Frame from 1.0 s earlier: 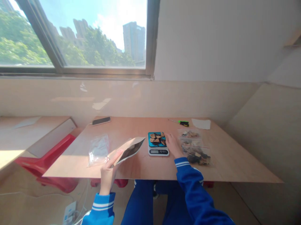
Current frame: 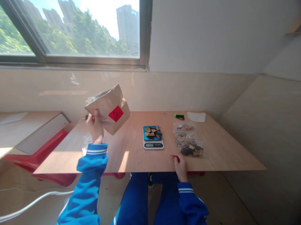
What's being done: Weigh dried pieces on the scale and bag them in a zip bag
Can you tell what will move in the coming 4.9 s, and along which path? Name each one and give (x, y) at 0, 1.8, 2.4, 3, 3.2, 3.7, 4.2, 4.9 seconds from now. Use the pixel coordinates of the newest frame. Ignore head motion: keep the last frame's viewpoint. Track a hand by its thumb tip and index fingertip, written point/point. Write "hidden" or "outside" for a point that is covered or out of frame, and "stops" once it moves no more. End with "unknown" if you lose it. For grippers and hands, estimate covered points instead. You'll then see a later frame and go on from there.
brown paper pouch with red label: (111, 111) (123, 123) stops
clear zip bag: hidden hidden (124, 153) (133, 159) (130, 159) (124, 158) (129, 159) (138, 146)
right hand: (175, 157)/(171, 156) (174, 157)/(170, 158) (133, 158)/(130, 156) (144, 157)/(146, 156) (149, 153)/(147, 148) (149, 137)/(151, 130) (154, 135)/(152, 132) (151, 131)/(149, 128)

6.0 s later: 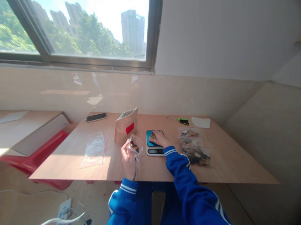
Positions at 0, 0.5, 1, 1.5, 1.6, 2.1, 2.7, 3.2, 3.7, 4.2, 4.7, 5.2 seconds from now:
clear zip bag: (135, 149) (138, 150) (139, 151) (140, 151) (141, 151) (138, 151) (138, 152) (139, 154) (141, 156) (149, 151) (148, 157) (150, 159)
handful of dried slices: (135, 147) (137, 148) (139, 149) (140, 150) hidden hidden hidden hidden hidden hidden hidden hidden
handful of dried slices: (153, 136) (154, 137) (160, 135) (148, 139) (142, 145) hidden hidden hidden hidden hidden hidden hidden
small bunch of dried slices: (160, 137) (160, 137) (160, 137) (160, 137) (160, 137) (156, 137) (161, 131) (141, 151) hidden hidden hidden hidden
left hand: (129, 147)/(128, 142) (131, 148)/(130, 143) (133, 148)/(132, 143) (134, 147)/(133, 142) (134, 147)/(134, 142) (131, 148)/(132, 143) (131, 149)/(131, 144) (130, 148)/(132, 144) (134, 149)/(135, 143) (138, 151)/(139, 150) (133, 149)/(135, 150) (134, 152)/(134, 153)
right hand: (150, 140)/(151, 132) (152, 139)/(149, 137) (157, 133)/(156, 131) (147, 138)/(143, 132) (146, 139)/(142, 133) (153, 138)/(154, 132) (156, 131)/(156, 127) (142, 146)/(135, 138) (148, 144)/(148, 143) (158, 138)/(158, 140) (160, 143)/(159, 144) (167, 150)/(165, 151)

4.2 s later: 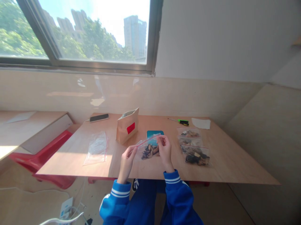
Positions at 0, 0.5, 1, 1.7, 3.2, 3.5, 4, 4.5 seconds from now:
clear zip bag: (149, 149) (148, 155) (150, 156) (156, 153) (147, 165) stops
left hand: (138, 148)/(139, 148) (134, 147)/(135, 148) (135, 149)/(134, 151) (142, 144)/(143, 146) (137, 157)/(138, 158) (137, 156)/(138, 157) (141, 158)/(142, 159) (138, 155)/(138, 157)
right hand: (158, 137)/(158, 138) (160, 141)/(159, 143) (166, 148)/(164, 149) (173, 148)/(170, 150) (158, 158)/(155, 155) (157, 157)/(156, 157) (162, 157)/(160, 158) (160, 156)/(158, 157)

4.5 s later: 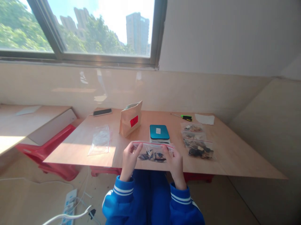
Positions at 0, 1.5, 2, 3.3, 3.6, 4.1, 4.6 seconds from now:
clear zip bag: (152, 154) (151, 151) (147, 150) (143, 156) (141, 155) (143, 158) (146, 151)
left hand: (142, 144)/(141, 147) (146, 145)/(145, 143) (148, 148)/(147, 147) (132, 145)/(136, 149) (128, 143)/(132, 147) (128, 142)/(132, 146) (128, 139)/(132, 142)
right hand: (164, 146)/(162, 147) (156, 145)/(155, 147) (153, 146)/(152, 144) (146, 147)/(145, 149) (149, 146)/(148, 150) (159, 151)/(159, 149) (156, 155)/(159, 152)

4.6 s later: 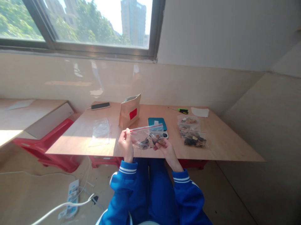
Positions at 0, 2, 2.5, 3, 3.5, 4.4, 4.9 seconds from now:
brown paper pouch with red label: hidden (134, 122) (138, 126) (138, 128) (138, 123) (137, 123) (134, 126)
clear zip bag: (147, 137) (193, 139) stops
pale round dried slice: hidden hidden hidden hidden (168, 115) (156, 121) (156, 121)
left hand: (128, 129)/(132, 132) (132, 118)/(134, 112) (140, 138)/(142, 131) (136, 132)/(138, 125) (133, 123)/(136, 118) (132, 124)/(135, 119) (136, 132)/(137, 127)
right hand: (155, 143)/(157, 141) (142, 124)/(136, 125) unknown

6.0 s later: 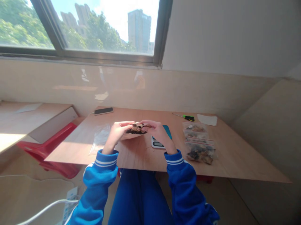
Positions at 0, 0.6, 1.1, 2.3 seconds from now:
brown paper pouch with red label: (133, 131) (134, 127) stops
bunch of dark dried slices: (142, 126) (168, 115) (166, 129) (166, 133)
left hand: (135, 126)/(136, 123) (135, 121)/(136, 119) (129, 113)/(128, 112) (128, 126)/(126, 121)
right hand: (143, 128)/(138, 124) (170, 117)/(168, 112) (167, 130)/(165, 128) (172, 134)/(173, 128)

